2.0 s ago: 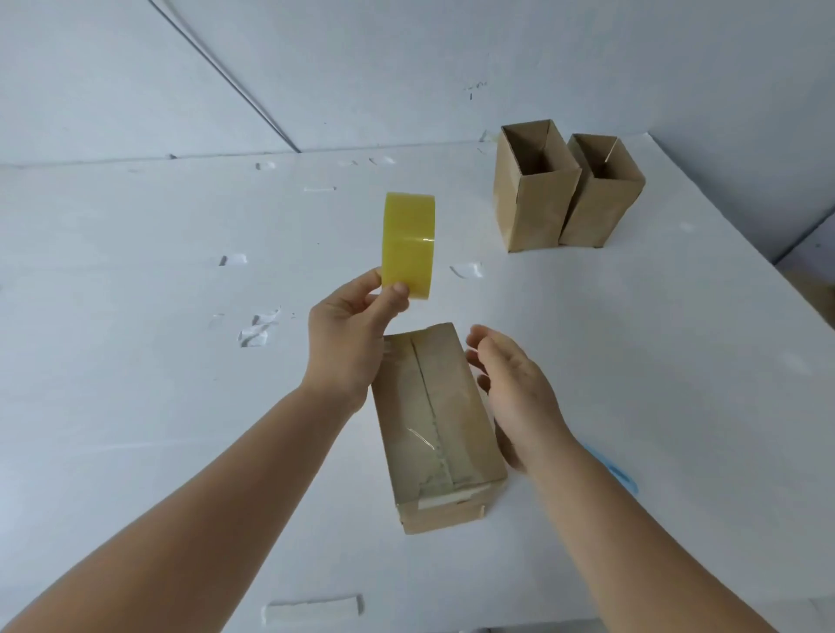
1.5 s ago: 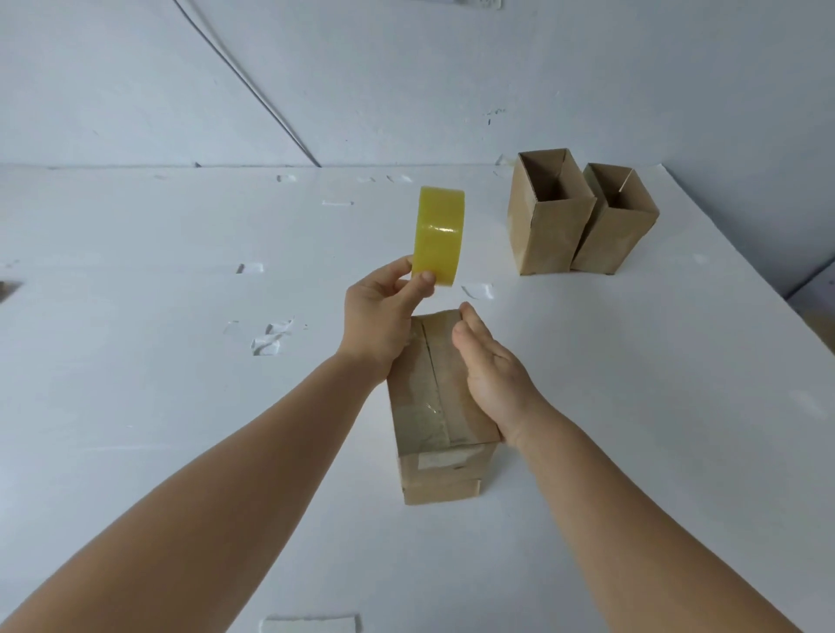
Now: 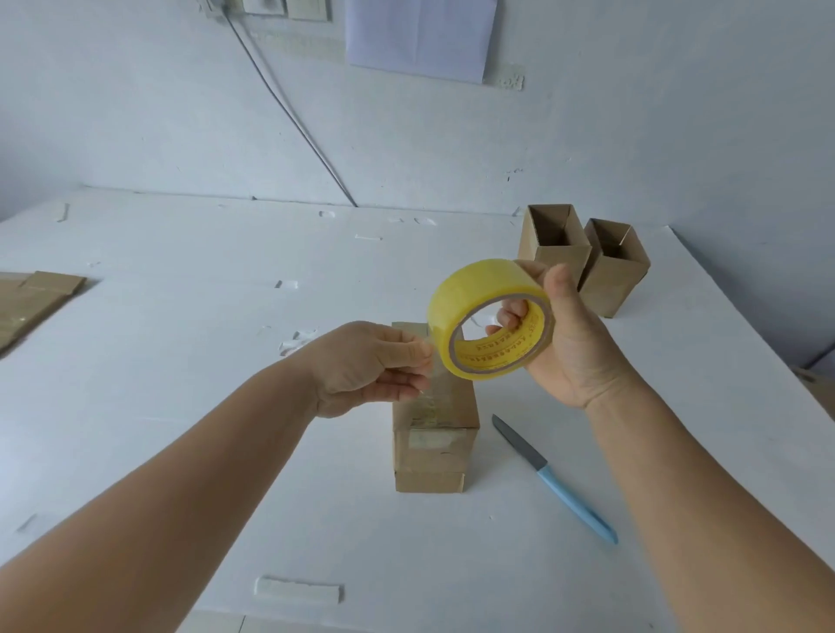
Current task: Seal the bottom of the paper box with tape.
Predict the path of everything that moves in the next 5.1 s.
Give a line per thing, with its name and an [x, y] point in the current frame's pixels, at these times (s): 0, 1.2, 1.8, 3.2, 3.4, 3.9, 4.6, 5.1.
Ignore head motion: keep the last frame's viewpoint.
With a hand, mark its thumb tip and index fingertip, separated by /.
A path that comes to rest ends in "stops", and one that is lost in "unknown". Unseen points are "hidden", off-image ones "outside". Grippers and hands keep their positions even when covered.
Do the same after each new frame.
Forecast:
yellow tape roll: [491, 320] [528, 409] [510, 424] [508, 423] [512, 423] [522, 429] [527, 421] [547, 403]
narrow brown cardboard box: [434, 415] [434, 415] [434, 415] [434, 415] [434, 402] [424, 397] [426, 406] [426, 406]
left hand: [435, 351]/[433, 361] [376, 404]/[370, 391] [394, 416]/[383, 408] [483, 423]/[502, 368] [484, 432]/[494, 390] [476, 435]/[494, 388] [511, 415]/[529, 398] [524, 414]/[533, 406]
right hand: [552, 266]/[502, 272] [506, 380]/[511, 382] [492, 399]/[493, 400] [485, 392]/[487, 390] [504, 392]/[504, 386] [505, 402]/[530, 416] [507, 392]/[530, 396] [528, 393]/[561, 345]

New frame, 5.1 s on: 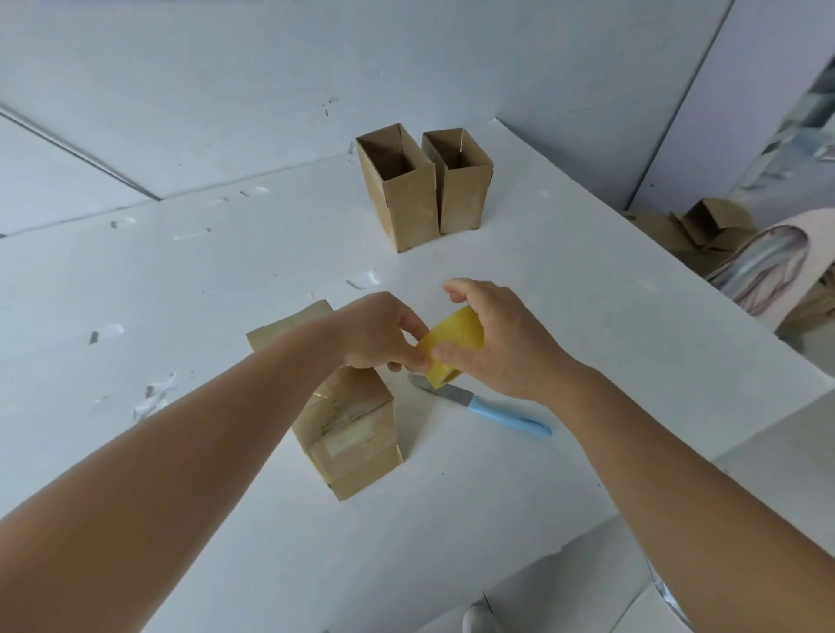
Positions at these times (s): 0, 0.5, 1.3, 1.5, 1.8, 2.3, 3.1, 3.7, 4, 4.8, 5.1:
yellow tape roll: [451, 346] [459, 337] [456, 339] [459, 339] [464, 338] [477, 320] [425, 250] [332, 267] [339, 270] [378, 275] [379, 275]
narrow brown cardboard box: [333, 402] [333, 402] [333, 402] [333, 402] [333, 402] [333, 402] [330, 414] [328, 418] [322, 424] stops
knife with blue handle: [480, 407] [476, 405] [486, 440] [469, 427] [490, 435] [449, 409] [472, 433] stops
left hand: [435, 367]/[440, 354] [433, 359]/[439, 351] [431, 361]/[435, 343] [432, 360]/[436, 344] [437, 361]/[440, 345] [445, 344]/[449, 330] [406, 295]/[408, 284] [323, 321]/[326, 304] [329, 323]/[330, 307] [337, 311]/[350, 298] [343, 289]/[348, 296]
right hand: [430, 346]/[443, 282] [456, 415]/[467, 366] [488, 436]/[460, 410] [481, 418]/[439, 377] [477, 411]/[440, 375] [443, 419]/[439, 382] [380, 368]/[380, 382] [367, 401]/[367, 404] [392, 369]/[360, 365] [352, 337]/[367, 325] [367, 322]/[379, 310]

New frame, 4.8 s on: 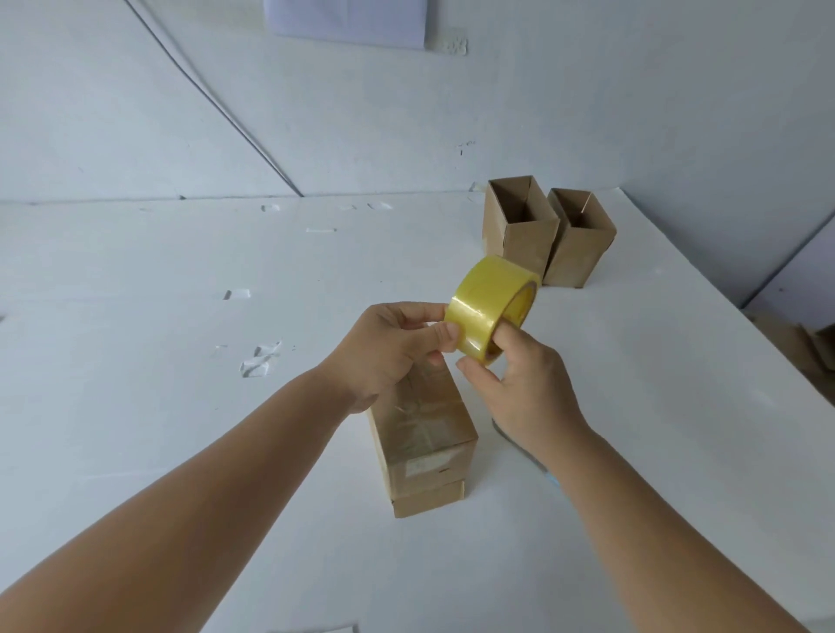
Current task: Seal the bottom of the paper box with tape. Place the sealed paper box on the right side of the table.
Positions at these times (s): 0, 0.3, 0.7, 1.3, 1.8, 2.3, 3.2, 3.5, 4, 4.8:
yellow tape roll: [491, 308] [492, 309] [498, 314] [561, 401] stops
narrow brown cardboard box: [421, 428] [421, 428] [421, 428] [420, 422] [412, 428] [409, 426] [404, 253] [392, 266] [448, 249] [462, 242]
left hand: [456, 331]/[469, 322] [469, 313]/[470, 320] [482, 323]/[454, 321] [443, 459]/[444, 376] [426, 452]/[385, 369] [384, 406]/[407, 388] [387, 309]/[363, 260] [366, 332]/[373, 279] [423, 294]/[425, 256] [446, 272]/[440, 253]
right hand: [460, 358]/[476, 350] [478, 348]/[491, 340] [485, 344]/[496, 348] [533, 406]/[540, 415] [445, 410]/[436, 364] [440, 379]/[437, 395] [401, 301]/[435, 288] [410, 309]/[410, 299] [470, 288]/[473, 272] [476, 289]/[485, 269]

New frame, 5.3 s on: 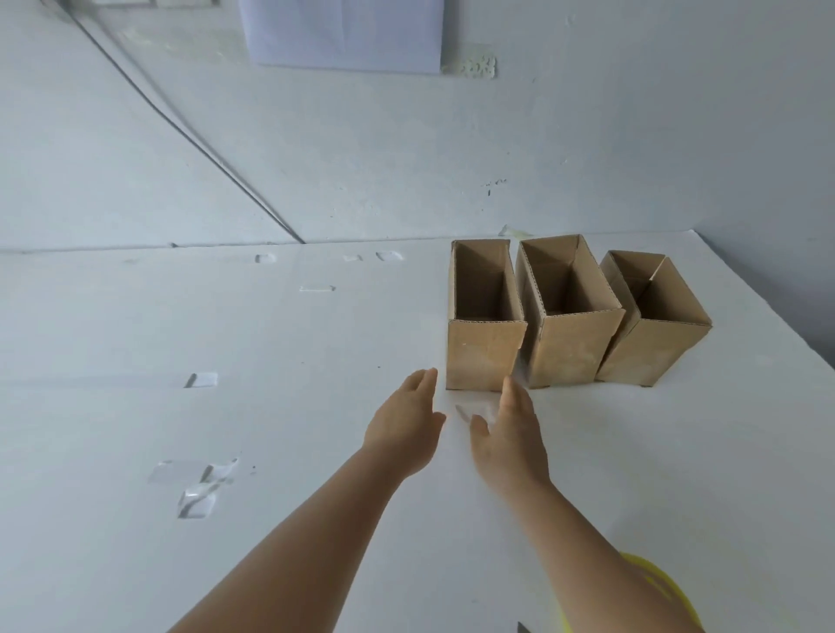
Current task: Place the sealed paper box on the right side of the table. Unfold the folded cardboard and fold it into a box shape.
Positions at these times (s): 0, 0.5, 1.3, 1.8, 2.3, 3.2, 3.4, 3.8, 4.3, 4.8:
left hand: [440, 402]/[433, 360] [230, 571]/[233, 492] outside outside outside outside outside outside outside outside/[222, 589]
right hand: [476, 408]/[507, 368] [275, 559]/[310, 485] outside outside outside outside outside outside outside outside

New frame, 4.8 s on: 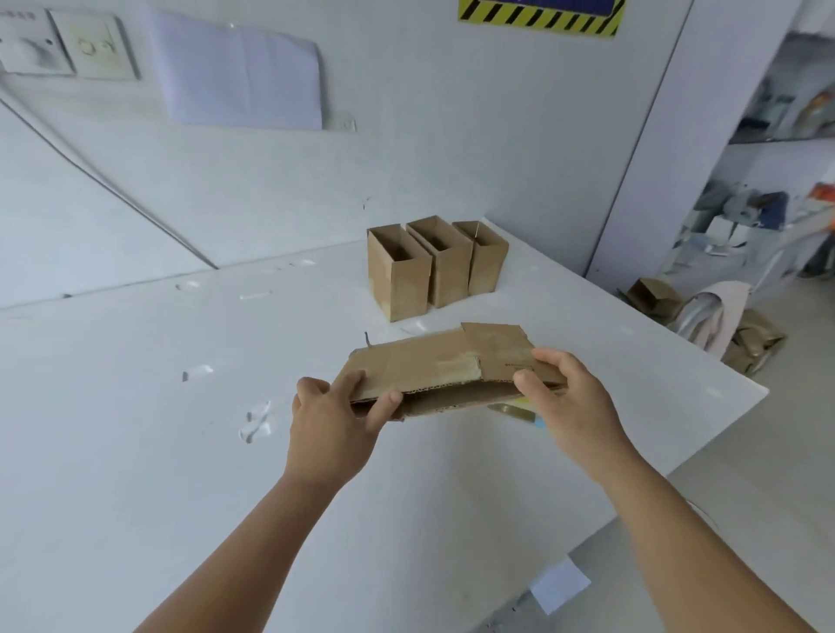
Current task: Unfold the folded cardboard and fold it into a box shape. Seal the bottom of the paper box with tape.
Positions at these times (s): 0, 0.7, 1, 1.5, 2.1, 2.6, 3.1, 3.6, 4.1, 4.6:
yellow tape roll: [525, 372] [525, 372] [525, 372] [525, 372] [525, 372] [525, 372] [525, 372] [525, 372] [523, 374] [516, 317]
wide foldable cardboard box: [450, 371] [426, 304] [444, 328] [453, 381] [443, 380] [436, 387] [433, 395] stops
left hand: [396, 391]/[363, 367] [391, 326]/[337, 291] [455, 336]/[385, 295] [406, 385]/[411, 362] [425, 394]/[426, 387] [399, 388]/[377, 349] [399, 375]/[400, 341] [468, 378]/[444, 334] [467, 377]/[441, 333] [468, 363]/[439, 332]
right hand: [517, 373]/[529, 347] [503, 273]/[479, 289] [501, 307]/[492, 315] [506, 355]/[505, 304] [498, 364]/[496, 354] [472, 352]/[473, 291] [469, 349]/[445, 339] [464, 359]/[444, 334] [540, 392]/[511, 378] [526, 332]/[522, 336]

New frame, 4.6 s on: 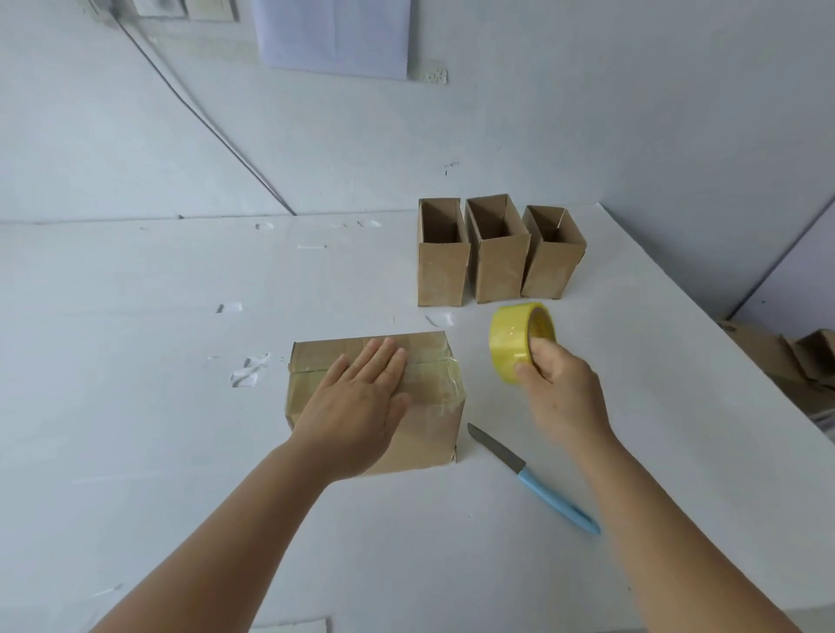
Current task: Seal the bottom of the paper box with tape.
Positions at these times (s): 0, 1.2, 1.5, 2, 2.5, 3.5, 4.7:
yellow tape roll: [523, 342] [376, 314] [377, 315] [354, 319] [338, 320] [323, 329] [314, 331]
left hand: [408, 383]/[402, 336] [346, 330]/[354, 335] [342, 332]/[350, 339] [326, 335]/[319, 352] [307, 340]/[299, 348] [259, 367]/[262, 368] [341, 406]/[290, 349]
right hand: [523, 365]/[518, 368] [377, 365]/[378, 357] [379, 367]/[379, 358] [376, 365]/[388, 342] [382, 340]/[385, 283] [371, 324]/[382, 305] [358, 330]/[373, 309]

